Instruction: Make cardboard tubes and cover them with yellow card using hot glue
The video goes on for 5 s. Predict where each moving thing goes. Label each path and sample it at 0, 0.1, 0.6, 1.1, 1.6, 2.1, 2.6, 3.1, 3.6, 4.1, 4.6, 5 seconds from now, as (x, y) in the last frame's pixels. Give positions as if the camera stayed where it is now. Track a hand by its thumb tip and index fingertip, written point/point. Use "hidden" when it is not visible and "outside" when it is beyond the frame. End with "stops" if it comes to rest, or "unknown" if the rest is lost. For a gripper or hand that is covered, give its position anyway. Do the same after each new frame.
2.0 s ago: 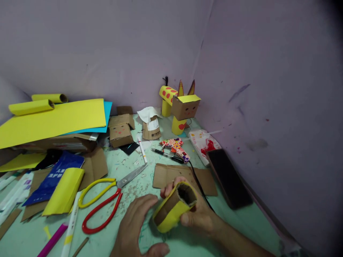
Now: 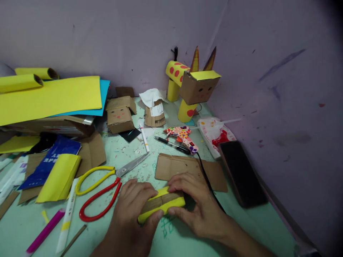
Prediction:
cardboard tube partly covered in yellow card: (161, 204) (162, 204) (163, 203) (160, 202) (161, 202) (171, 211) (173, 199) (171, 200) (171, 202) (171, 201) (172, 201) (167, 220)
left hand: (159, 207)/(158, 195) (158, 206)/(159, 196) (158, 206)/(162, 198) (157, 206)/(159, 197) (156, 206)/(156, 195) (150, 213)/(150, 201) (139, 216)/(144, 211) (140, 219)/(152, 221) (145, 218)/(152, 220) (142, 222)/(146, 222) (126, 229)/(135, 226) (160, 199)/(168, 187)
right hand: (168, 213)/(169, 194) (168, 211)/(168, 194) (166, 207)/(167, 194) (177, 201)/(178, 179) (179, 207)/(176, 170) (186, 211)/(191, 173) (192, 187)/(191, 161) (185, 189)/(184, 163) (187, 188)/(187, 162) (188, 187)/(188, 160) (186, 197)/(193, 168) (184, 223)/(191, 192)

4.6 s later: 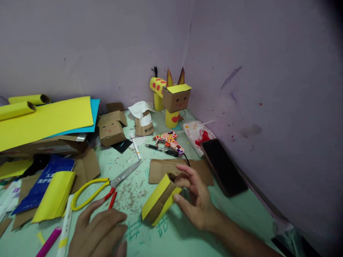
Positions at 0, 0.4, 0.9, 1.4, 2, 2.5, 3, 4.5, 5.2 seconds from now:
cardboard tube partly covered in yellow card: (161, 199) (156, 214) (154, 220) (154, 196) (152, 199) (151, 197) (153, 197) (159, 197) (157, 193)
yellow-covered cardboard tube: (55, 196) (55, 196) (55, 196) (55, 196) (55, 196) (55, 196) (55, 196) (136, 203) (134, 200)
left hand: (121, 230)/(130, 227) (148, 197)/(156, 187) (162, 204)/(168, 197) (144, 208)/(140, 184) (143, 205)/(148, 195) (142, 203)/(143, 191) (146, 209)/(147, 191) (143, 213)/(138, 190) (143, 211)/(136, 188)
right hand: (174, 194)/(176, 167) (173, 216)/(173, 186) (168, 211)/(167, 180) (163, 194)/(169, 173) (159, 200)/(154, 192) (160, 205)/(164, 166) (132, 232)/(138, 182) (148, 217)/(148, 194) (141, 215)/(146, 193)

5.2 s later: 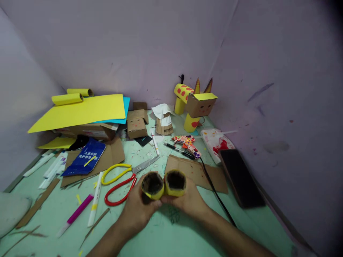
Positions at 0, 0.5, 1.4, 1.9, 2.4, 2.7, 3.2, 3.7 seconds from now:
cardboard tube partly covered in yellow card: (175, 183) (178, 183) (170, 186) (168, 192) (174, 185) (172, 179) (157, 180) (161, 184)
yellow-covered cardboard tube: (153, 186) (151, 183) (153, 186) (154, 187) (99, 161) (97, 163) stops
left hand: (162, 195)/(156, 176) (160, 194)/(153, 175) (159, 200)/(156, 183) (160, 185)/(159, 180) (111, 163)/(102, 157) (111, 164)/(98, 153) (153, 194)/(153, 176) (156, 197)/(156, 181)
right hand: (161, 198)/(166, 182) (172, 189)/(170, 174) (158, 207)/(163, 184) (166, 177)/(153, 181) (180, 180)/(172, 171) (179, 186)/(174, 167) (173, 189)/(172, 163) (168, 196)/(168, 179)

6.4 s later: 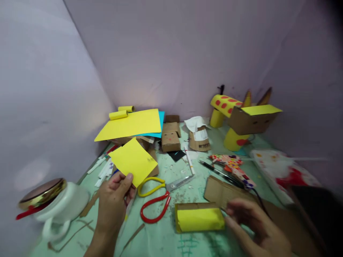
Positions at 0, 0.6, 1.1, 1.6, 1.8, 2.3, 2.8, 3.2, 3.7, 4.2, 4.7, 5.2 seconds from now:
cardboard tube partly covered in yellow card: (199, 218) (199, 218) (199, 218) (181, 185) (177, 177) (168, 164) (200, 194) (194, 188) stops
scissors with red and yellow handles: (168, 188) (168, 188) (168, 188) (168, 188) (168, 188) (168, 188) (168, 188) (168, 190) (162, 187) (154, 183) (156, 190) (151, 189)
small piece of yellow card: (133, 161) (202, 218) (228, 205) (237, 192) (224, 194) (218, 201) (244, 192) (229, 195) (220, 191) (208, 231) (200, 225) (196, 209)
left hand: (133, 173)/(129, 186) (201, 230)/(194, 246) (157, 198)/(155, 202) unknown

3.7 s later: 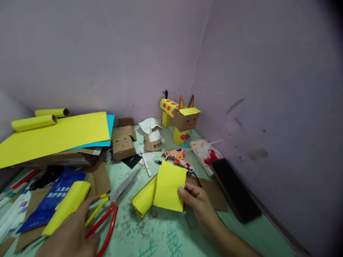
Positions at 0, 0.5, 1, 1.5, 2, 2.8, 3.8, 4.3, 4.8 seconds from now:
cardboard tube partly covered in yellow card: (146, 198) (146, 198) (146, 198) (146, 198) (146, 198) (152, 194) (162, 218) (161, 217) (159, 221)
scissors with red and yellow handles: (113, 208) (96, 210) (99, 219) (91, 220) (105, 205) (113, 196) stops
small piece of yellow card: (170, 186) (162, 233) (155, 232) (153, 214) (159, 247) (193, 169) (156, 199) (157, 203) (155, 202)
right hand: (177, 189)/(172, 192) (172, 220)/(164, 225) (171, 223)/(158, 220) (167, 214)/(164, 220) (170, 232)/(162, 238) (195, 176)/(192, 184) (166, 195)/(172, 194) (171, 197)/(171, 191) (169, 203)/(171, 192)

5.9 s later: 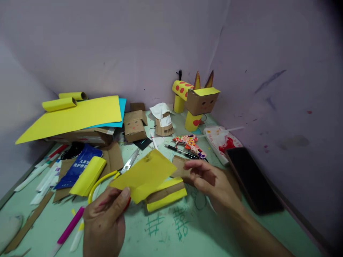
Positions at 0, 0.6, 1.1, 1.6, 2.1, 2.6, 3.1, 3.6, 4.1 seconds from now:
scissors with red and yellow handles: (122, 172) (123, 172) (108, 176) (119, 182) (131, 187) (143, 193) (127, 194) (102, 184) (103, 184)
small piece of yellow card: (144, 176) (185, 168) (186, 152) (191, 153) (180, 171) (179, 177) (180, 173) (171, 176) (168, 179)
left hand: (127, 188)/(129, 195) (108, 196)/(115, 175) (117, 177)/(115, 170) unknown
right hand: (192, 179)/(185, 166) (184, 168)/(181, 162) (185, 150)/(183, 148) (189, 153)/(188, 151) (174, 176)/(176, 173) (171, 182)/(175, 180) (173, 178)/(174, 179) (171, 181)/(168, 179) (168, 184)/(165, 177)

